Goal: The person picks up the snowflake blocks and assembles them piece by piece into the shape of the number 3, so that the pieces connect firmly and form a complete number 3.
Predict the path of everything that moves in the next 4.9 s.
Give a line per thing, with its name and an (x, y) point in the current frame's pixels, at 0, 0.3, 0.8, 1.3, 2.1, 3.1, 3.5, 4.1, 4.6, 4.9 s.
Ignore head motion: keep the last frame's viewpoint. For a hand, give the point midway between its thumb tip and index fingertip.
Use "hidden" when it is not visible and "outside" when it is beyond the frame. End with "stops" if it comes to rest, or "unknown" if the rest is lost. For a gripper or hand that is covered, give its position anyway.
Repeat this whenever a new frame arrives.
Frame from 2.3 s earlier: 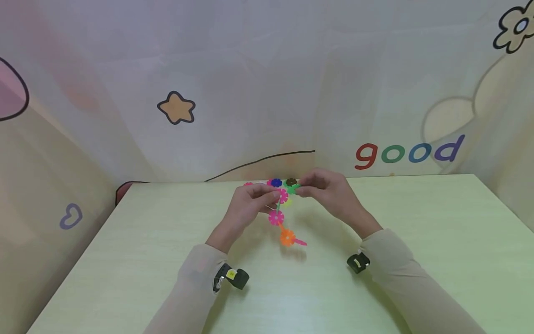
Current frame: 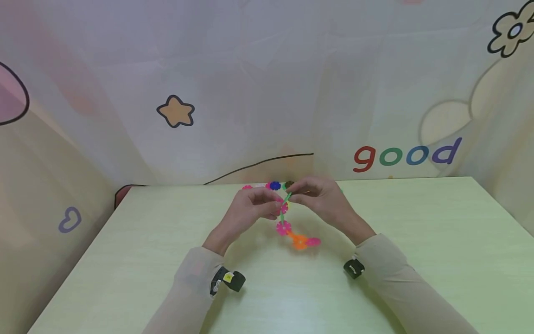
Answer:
chain of linked snowflake blocks: (284, 227) (285, 228) (273, 219) (262, 215) (261, 215) (263, 217) (265, 219) (271, 222) (266, 223) (266, 222)
green snowflake block: (288, 198) (286, 198) (269, 193) (259, 188) (259, 189) (261, 190) (266, 191) (275, 194) stops
pink snowflake block: (269, 186) (269, 186) (269, 186) (269, 186) (269, 187) (274, 193) (281, 183) stops
blue snowflake block: (275, 186) (275, 186) (275, 186) (275, 186) (279, 193) (282, 194) stops
left hand: (283, 201) (282, 202) (269, 194) (258, 191) (258, 191) (259, 192) (265, 193) (271, 197) stops
right hand: (290, 195) (289, 194) (293, 178) (278, 178) (272, 186) (277, 191) (286, 181) stops

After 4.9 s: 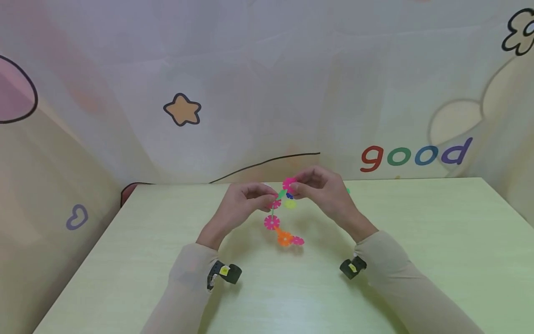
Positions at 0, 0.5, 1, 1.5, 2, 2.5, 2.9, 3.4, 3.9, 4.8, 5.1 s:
chain of linked snowflake blocks: (272, 222) (271, 222) (283, 218) (280, 221) (261, 215) (254, 216) (253, 215) (253, 216) (257, 217) (268, 225) (269, 226)
green snowflake block: (281, 194) (281, 194) (282, 195) (276, 200) (258, 196) (252, 195) (251, 195) (251, 196) (255, 198) (267, 203) (268, 205)
pink snowflake block: (289, 185) (288, 186) (285, 185) (280, 190) (263, 186) (256, 186) (255, 186) (255, 186) (259, 187) (271, 192) (272, 193)
white snowflake block: hidden hidden hidden hidden hidden (265, 188) (266, 190) (268, 189) (271, 188) (286, 186) (285, 189)
left hand: (277, 195) (279, 195) (279, 195) (278, 192) (263, 183) (256, 184) (256, 185) (255, 185) (260, 186) (271, 190) (273, 191)
right hand: (295, 183) (293, 186) (289, 184) (285, 190) (285, 177) (269, 182) (265, 189) (264, 191) (271, 184) (289, 187) (288, 190)

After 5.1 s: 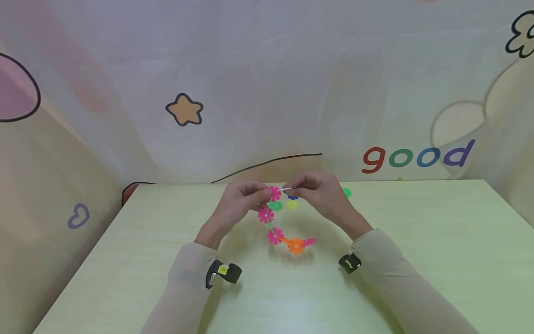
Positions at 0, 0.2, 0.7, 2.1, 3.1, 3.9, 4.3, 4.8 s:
chain of linked snowflake blocks: (270, 226) (270, 228) (270, 230) (262, 221) (257, 222) (266, 226) stops
green snowflake block: (270, 205) (269, 206) (270, 208) (256, 203) (253, 204) (263, 208) stops
pink snowflake block: (274, 194) (274, 195) (275, 197) (258, 193) (255, 195) (265, 198) stops
white snowflake block: (286, 189) (287, 191) (286, 192) (264, 185) (263, 185) (272, 189) stops
pink snowflake block: (268, 197) (268, 197) (268, 197) (268, 197) (270, 195) (285, 179) (285, 182) (283, 186)
left hand: (274, 192) (275, 193) (276, 194) (261, 185) (260, 186) (268, 190) (271, 191) (273, 192)
right hand: (289, 190) (289, 191) (288, 192) (279, 182) (272, 193) (290, 176) (291, 179) (288, 183)

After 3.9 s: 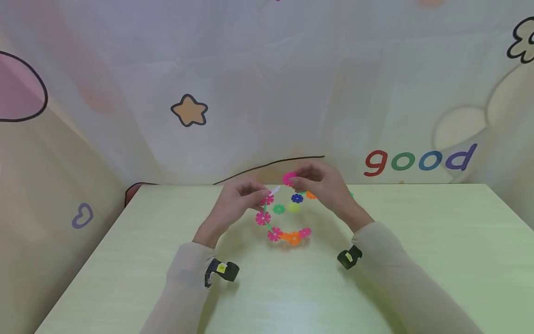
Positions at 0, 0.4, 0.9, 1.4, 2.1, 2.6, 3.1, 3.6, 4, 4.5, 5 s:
chain of linked snowflake blocks: (269, 227) (269, 228) (268, 229) (274, 227) (279, 225) (277, 225) (265, 223) (261, 222) (262, 223) (264, 225) (266, 227)
green snowflake block: (265, 209) (267, 209) (267, 210) (270, 209) (276, 217) (274, 217) (262, 215) (259, 213) (260, 214) (262, 215) (264, 217)
pink snowflake block: (268, 199) (270, 199) (271, 199) (273, 200) (273, 209) (271, 209) (260, 205) (256, 203) (257, 204) (260, 206) (261, 207)
white snowflake block: (275, 190) (278, 191) (278, 193) (279, 191) (277, 201) (276, 200) (264, 197) (261, 196) (262, 197) (265, 199) (267, 200)
pink snowflake block: (290, 179) (289, 183) (287, 186) (287, 183) (282, 191) (280, 191) (271, 188) (267, 186) (268, 187) (271, 188) (272, 190)
right hand: (293, 178) (294, 181) (291, 184) (290, 182) (287, 190) (286, 190) (297, 176) (310, 179) (316, 188) (320, 191) (321, 191)

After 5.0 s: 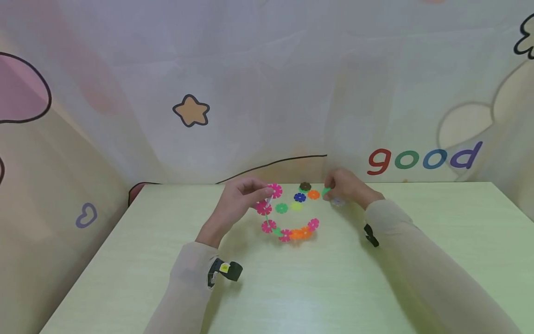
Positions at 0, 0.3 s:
green snowflake block: (325, 192) (316, 185)

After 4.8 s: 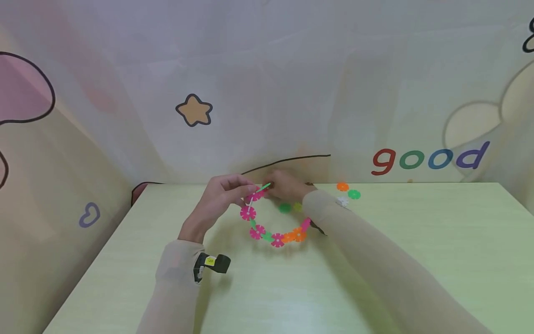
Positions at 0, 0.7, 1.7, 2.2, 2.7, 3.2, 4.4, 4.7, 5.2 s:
chain of linked snowflake blocks: (257, 232) (262, 231) (270, 233) (271, 234) (272, 233) (269, 217) (255, 223) stops
green snowflake block: (253, 224) (258, 223) (267, 224) (267, 224) (268, 225) (268, 209) (258, 215) stops
pink snowflake block: (248, 212) (253, 213) (263, 215) (263, 215) (264, 213) (267, 201) (263, 206) stops
white snowflake block: (250, 202) (255, 204) (266, 206) (267, 206) hidden hidden (272, 200) stops
pink snowflake block: (257, 193) (261, 194) (271, 197) (273, 196) (274, 196) (277, 185) (282, 193) stops
green snowflake block: (264, 186) (271, 187) (281, 189) (282, 191) (283, 192) (288, 183) (292, 197) stops
pink snowflake block: hidden (272, 199) (294, 182) (293, 185) (293, 187) (299, 180) (303, 200) stops
left hand: (259, 188) (264, 188) (275, 190) (278, 190) (280, 190) (275, 185) (281, 190) stops
right hand: (267, 192) (275, 193) (298, 180) (297, 183) (296, 186) (303, 181) (325, 183) (318, 188) (316, 195)

